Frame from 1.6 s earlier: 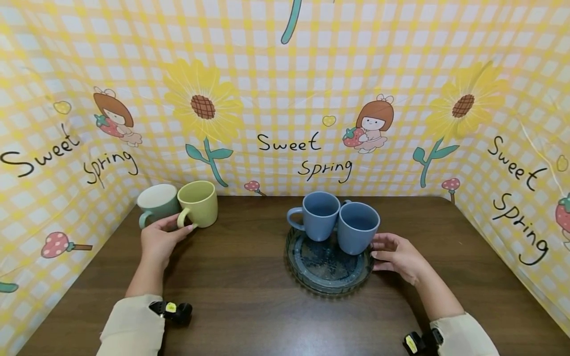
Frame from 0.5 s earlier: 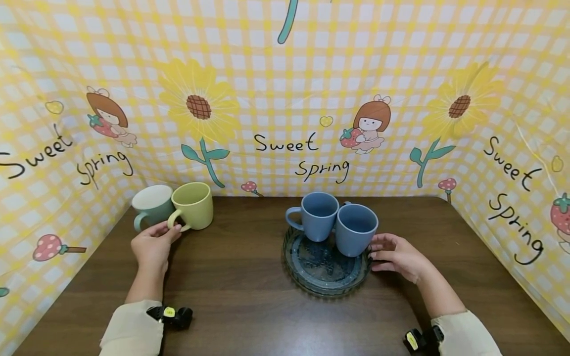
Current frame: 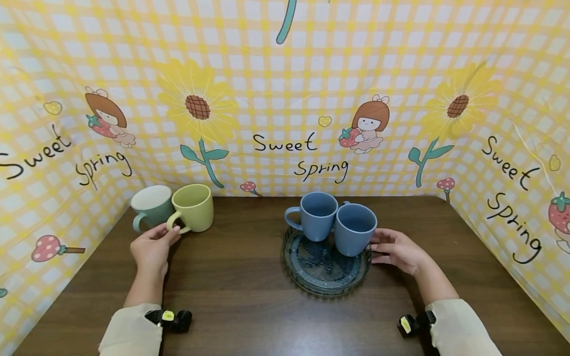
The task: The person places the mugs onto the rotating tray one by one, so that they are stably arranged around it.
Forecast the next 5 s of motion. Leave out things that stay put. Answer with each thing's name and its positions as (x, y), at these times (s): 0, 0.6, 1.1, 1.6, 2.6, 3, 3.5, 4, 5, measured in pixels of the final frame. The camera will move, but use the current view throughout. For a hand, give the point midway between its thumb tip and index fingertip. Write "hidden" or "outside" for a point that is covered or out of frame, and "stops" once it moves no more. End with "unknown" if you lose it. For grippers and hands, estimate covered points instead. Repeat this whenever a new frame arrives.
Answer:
yellow-green mug: (193, 208) (198, 209) (203, 209) (207, 210) (219, 209) (223, 209) (225, 208) (229, 208) (242, 210)
left hand: (169, 224) (173, 224) (176, 223) (179, 224) (188, 222) (191, 222) (192, 220) (196, 220) (208, 222)

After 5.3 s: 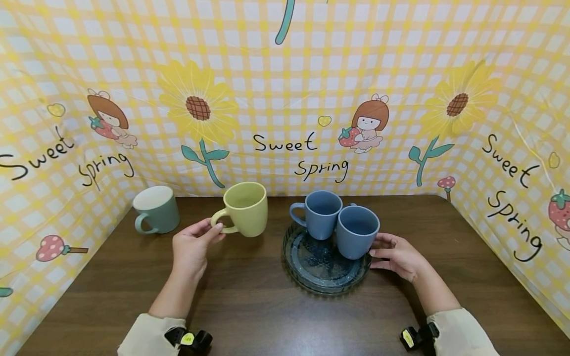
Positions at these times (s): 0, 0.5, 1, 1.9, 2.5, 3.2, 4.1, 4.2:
yellow-green mug: (246, 210) (250, 209) (256, 210) (264, 212) (268, 214) (272, 216) (277, 218) (279, 219)
blue mug: (322, 216) (322, 215) (322, 215) (326, 215) (330, 214) (335, 214) stops
blue mug: (357, 231) (357, 232) (358, 232) (358, 235) (359, 239) (358, 242) stops
left hand: (212, 221) (217, 221) (222, 222) (228, 223) (234, 224) (237, 225) (242, 227) (243, 228)
right hand: (358, 242) (358, 243) (358, 243) (358, 247) (362, 250) (363, 256) (361, 248) (361, 248)

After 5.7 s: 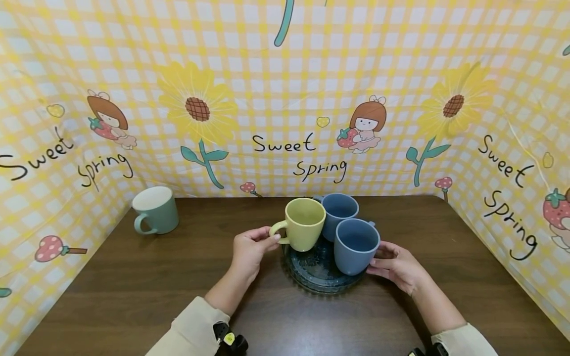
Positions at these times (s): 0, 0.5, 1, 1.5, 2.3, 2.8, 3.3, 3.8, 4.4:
yellow-green mug: (304, 224) (307, 226) (308, 223) (310, 222) (314, 220) stops
blue mug: (338, 215) (342, 213) (345, 213) (349, 214) (353, 218) (357, 221) stops
blue mug: (355, 246) (355, 248) (353, 250) (351, 253) (346, 256) (342, 256) stops
left hand: (269, 232) (273, 236) (274, 235) (275, 229) (276, 223) (271, 221) (258, 224) (237, 224) (218, 228)

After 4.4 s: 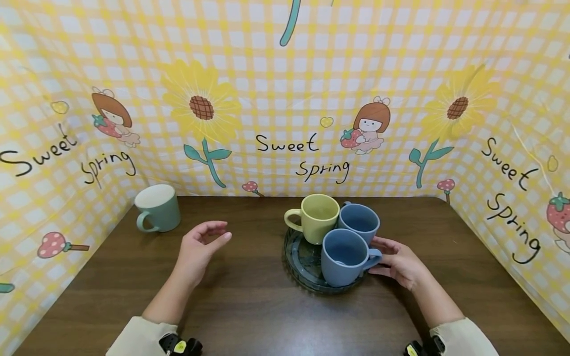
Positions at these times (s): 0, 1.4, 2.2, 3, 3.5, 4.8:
teal mug with white interior: (158, 208) (158, 208) (158, 208) (158, 208) (158, 208) (171, 210)
left hand: (220, 227) (175, 228) (142, 222) (140, 222) (142, 221) (149, 224)

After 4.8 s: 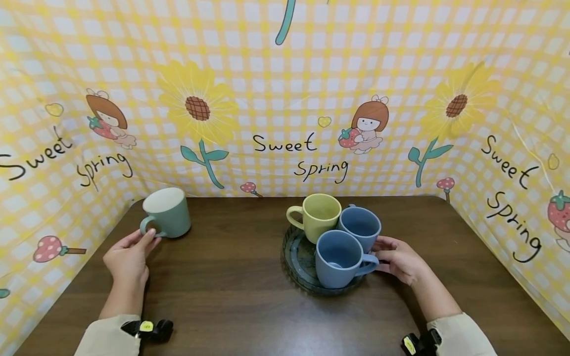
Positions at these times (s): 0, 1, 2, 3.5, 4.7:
teal mug with white interior: (167, 213) (181, 214) (196, 213) (217, 212) (226, 213)
left hand: (146, 226) (157, 229) (169, 226) (187, 225) (195, 227)

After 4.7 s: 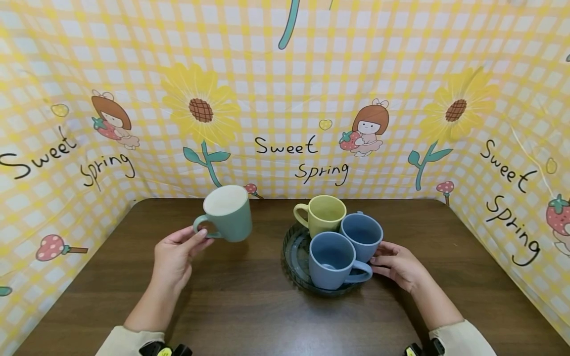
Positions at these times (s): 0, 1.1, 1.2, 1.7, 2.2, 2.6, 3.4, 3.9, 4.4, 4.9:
yellow-green mug: (326, 216) (331, 215) (332, 215) (334, 214) (335, 214) (336, 214) (340, 214) stops
teal mug with white interior: (228, 214) (247, 218) (248, 218) (256, 219) (262, 220) (267, 220) (277, 220) (283, 219) (286, 216) (293, 212)
blue mug: (362, 234) (361, 242) (361, 242) (361, 245) (361, 246) (360, 248) (357, 253) stops
blue mug: (331, 260) (324, 259) (323, 259) (321, 258) (320, 258) (318, 257) (313, 254) stops
left hand: (196, 227) (214, 231) (215, 231) (222, 231) (228, 232) (233, 231) (244, 231) (251, 229) (255, 225) (260, 222)
right hand: (359, 250) (358, 255) (359, 256) (360, 253) (362, 254) (362, 256) (362, 259) (362, 261) (360, 255) (359, 252)

